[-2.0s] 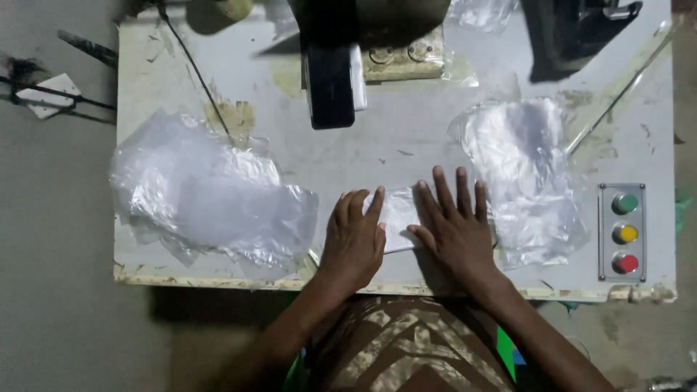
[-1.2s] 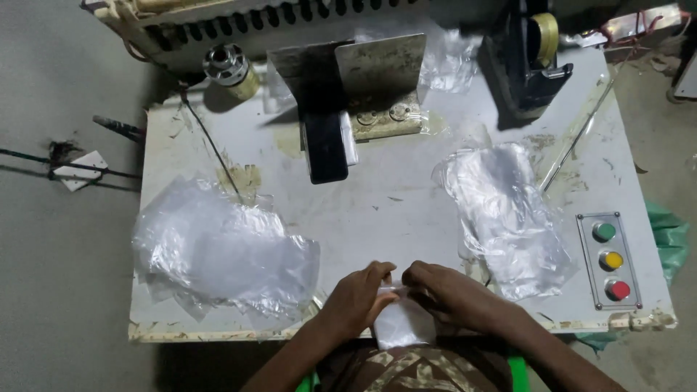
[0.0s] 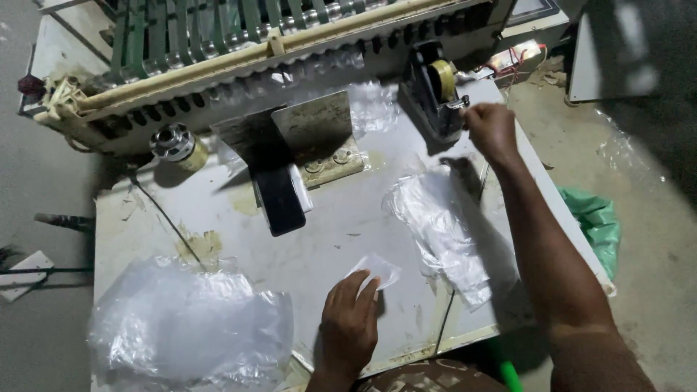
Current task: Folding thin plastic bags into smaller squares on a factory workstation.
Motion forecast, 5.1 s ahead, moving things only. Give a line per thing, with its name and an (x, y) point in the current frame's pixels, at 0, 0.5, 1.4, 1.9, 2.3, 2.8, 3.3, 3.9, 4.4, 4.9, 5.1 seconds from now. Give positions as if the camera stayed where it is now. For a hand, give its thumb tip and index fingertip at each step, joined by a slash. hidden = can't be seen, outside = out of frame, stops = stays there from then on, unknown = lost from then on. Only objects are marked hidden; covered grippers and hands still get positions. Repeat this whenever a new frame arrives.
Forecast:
folded bundle of clear plastic bags: (372, 274) (398, 272) (491, 244) stops
stack of clear plastic bags: (444, 232) (444, 232) (448, 238) (415, 377) (396, 385) (378, 338) (364, 325) (384, 276) (404, 267) (407, 301) (409, 281)
single clear plastic bag: hidden hidden hidden hidden hidden hidden hidden (252, 330) (330, 276) (370, 313) (366, 295)
left hand: (371, 297)/(376, 279) (414, 288)/(423, 275) (447, 225)/(397, 224) outside outside (363, 326)/(345, 349) (317, 322)/(307, 286) (273, 323)/(280, 316) (332, 298)/(323, 264) (363, 308)/(371, 302) (316, 339)/(345, 283)
right hand: (461, 110)/(459, 122) (431, 296)/(436, 293) (445, 226)/(445, 217) (466, 379)/outside (418, 390)/(386, 379) (385, 339)/(421, 347) (372, 342)/(366, 313) (386, 289)/(379, 268) (405, 278)/(402, 251) (423, 311)/(412, 295) (412, 293)/(405, 300)

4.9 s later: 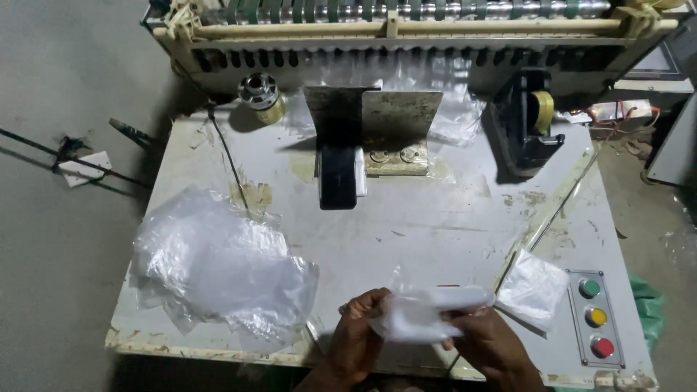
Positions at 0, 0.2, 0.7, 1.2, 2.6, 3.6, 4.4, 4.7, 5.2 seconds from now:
stack of clear plastic bags: (433, 311) (446, 293) (394, 283) (420, 286) (392, 270) (402, 350) (398, 332) (405, 248) (410, 278)
single clear plastic bag: (394, 310) (398, 292) hidden hidden hidden hidden hidden hidden hidden
left hand: (390, 303)/(398, 301) (346, 315)/(384, 273) (401, 296)/(409, 277) (409, 297)/(409, 256) (389, 290)/(394, 248) (396, 325)/(399, 321) (397, 309)/(405, 276) (384, 264)/(403, 240) (403, 309)/(417, 289)
right hand: (445, 327)/(437, 308) (440, 306)/(430, 311) (413, 307)/(408, 286) (438, 281)/(426, 283) (393, 291)/(388, 246) (416, 329)/(406, 325) (399, 309)/(401, 304) (537, 146)/(566, 114) (557, 124)/(553, 144)

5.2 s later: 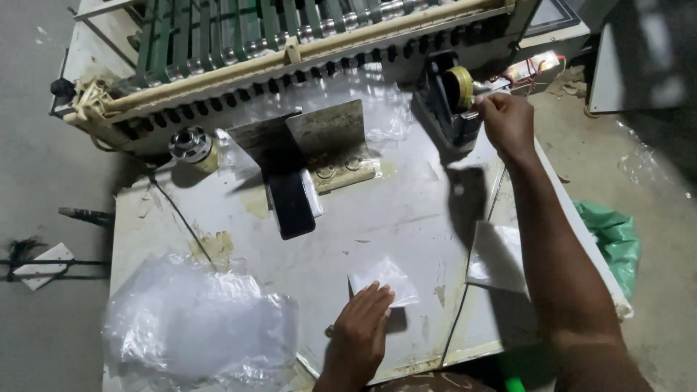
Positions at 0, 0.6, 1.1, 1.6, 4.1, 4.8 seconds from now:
folded bundle of clear plastic bags: (498, 256) (498, 256) (507, 247) outside hidden hidden
stack of clear plastic bags: (383, 285) (428, 263) (508, 266) outside hidden hidden
left hand: (385, 318)/(393, 294) (433, 289)/(448, 275) (506, 239)/(469, 215) (516, 285)/(519, 262) (418, 247)/(422, 232) (377, 239)/(376, 222)
right hand: (479, 99)/(481, 117) (454, 293)/(458, 287) (508, 271)/(538, 258) outside outside (412, 88)/(406, 125)

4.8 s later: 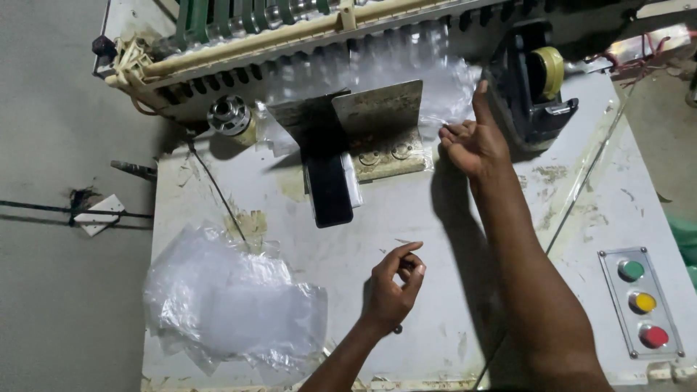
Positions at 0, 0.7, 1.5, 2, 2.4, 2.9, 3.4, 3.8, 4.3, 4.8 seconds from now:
stack of clear plastic bags: (441, 93) (483, 107) (387, 341) (363, 309) (390, 278) (435, 284) (425, 299) (434, 273) outside outside
stack of clear plastic bags: hidden hidden (471, 256) (514, 298) (516, 282) stops
left hand: (421, 267)/(421, 245) (439, 176)/(437, 180) (382, 344)/(355, 349) (345, 306)/(349, 296) (372, 279)/(370, 269) (373, 260)/(364, 257) (399, 319)/(402, 271) (433, 319)/(411, 298) outside outside/(401, 391)
right hand: (486, 87)/(466, 122) (499, 134)/(505, 127) (442, 329)/(404, 269) (501, 284)/(485, 263) (503, 251)/(526, 221) (447, 281)/(474, 293) (449, 294)/(463, 294) (428, 304)/(440, 293) outside/(460, 375) (440, 389)/outside

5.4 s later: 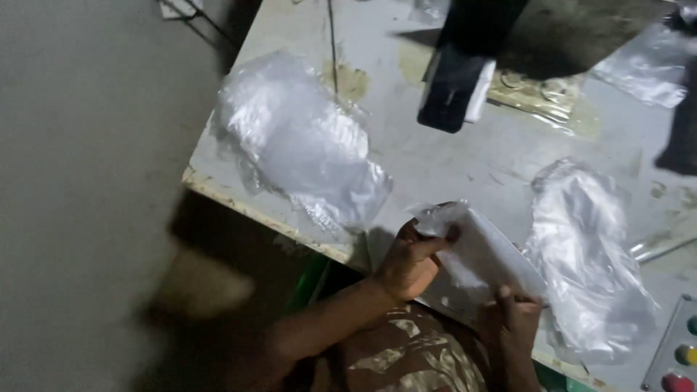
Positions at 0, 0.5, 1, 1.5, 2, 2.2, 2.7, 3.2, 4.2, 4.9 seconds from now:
stack of clear plastic bags: (479, 253) (527, 244) (411, 279) (484, 250) (450, 222) (457, 235) (454, 250) (439, 245) (430, 297) (469, 195)
single clear plastic bag: hidden (346, 199) (355, 280) (478, 231) hidden hidden hidden hidden hidden hidden
left hand: (459, 243)/(468, 211) (352, 199)/(344, 197) (412, 261)/(421, 251) (471, 277)/(485, 251) (500, 297)/(513, 296) (512, 320)/(528, 310) (463, 259)/(466, 209) (458, 251)/(467, 211) (457, 282)/(461, 264) (485, 221)/(520, 208)
right hand: (492, 297)/(499, 252) (512, 274)/(515, 255) (433, 282)/(427, 266) (505, 263)/(505, 243) (485, 280)/(470, 280) (484, 270)/(474, 267) (523, 255)/(513, 238) (452, 260)/(473, 221) (478, 289)/(475, 281) outside

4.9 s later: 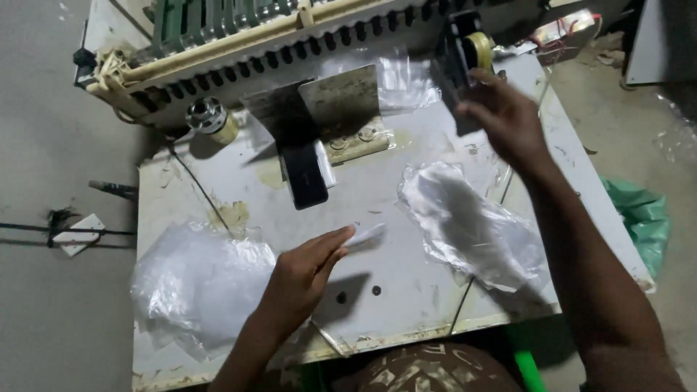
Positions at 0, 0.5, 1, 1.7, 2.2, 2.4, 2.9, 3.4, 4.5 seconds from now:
stack of clear plastic bags: (362, 236) (376, 256) (395, 247) (409, 287) stops
stack of clear plastic bags: (472, 225) (472, 225) (472, 225) (460, 226) (440, 202) (414, 333) (386, 346) (410, 374) (398, 350)
left hand: (344, 259)/(355, 236) (376, 280)/(390, 259) (411, 273)/(415, 261) (429, 251)/(411, 234) (428, 260)/(417, 245) (369, 363)/(382, 353) (384, 391)/(399, 379) outside (385, 364)/(375, 347)
right hand: (459, 118)/(464, 92) (491, 56)/(490, 74) (426, 251)/(429, 243) (453, 225)/(475, 197) (460, 251)/(452, 239) (448, 358)/(423, 351) (433, 367)/(398, 339) outside/(412, 370) (420, 327)/(395, 340)

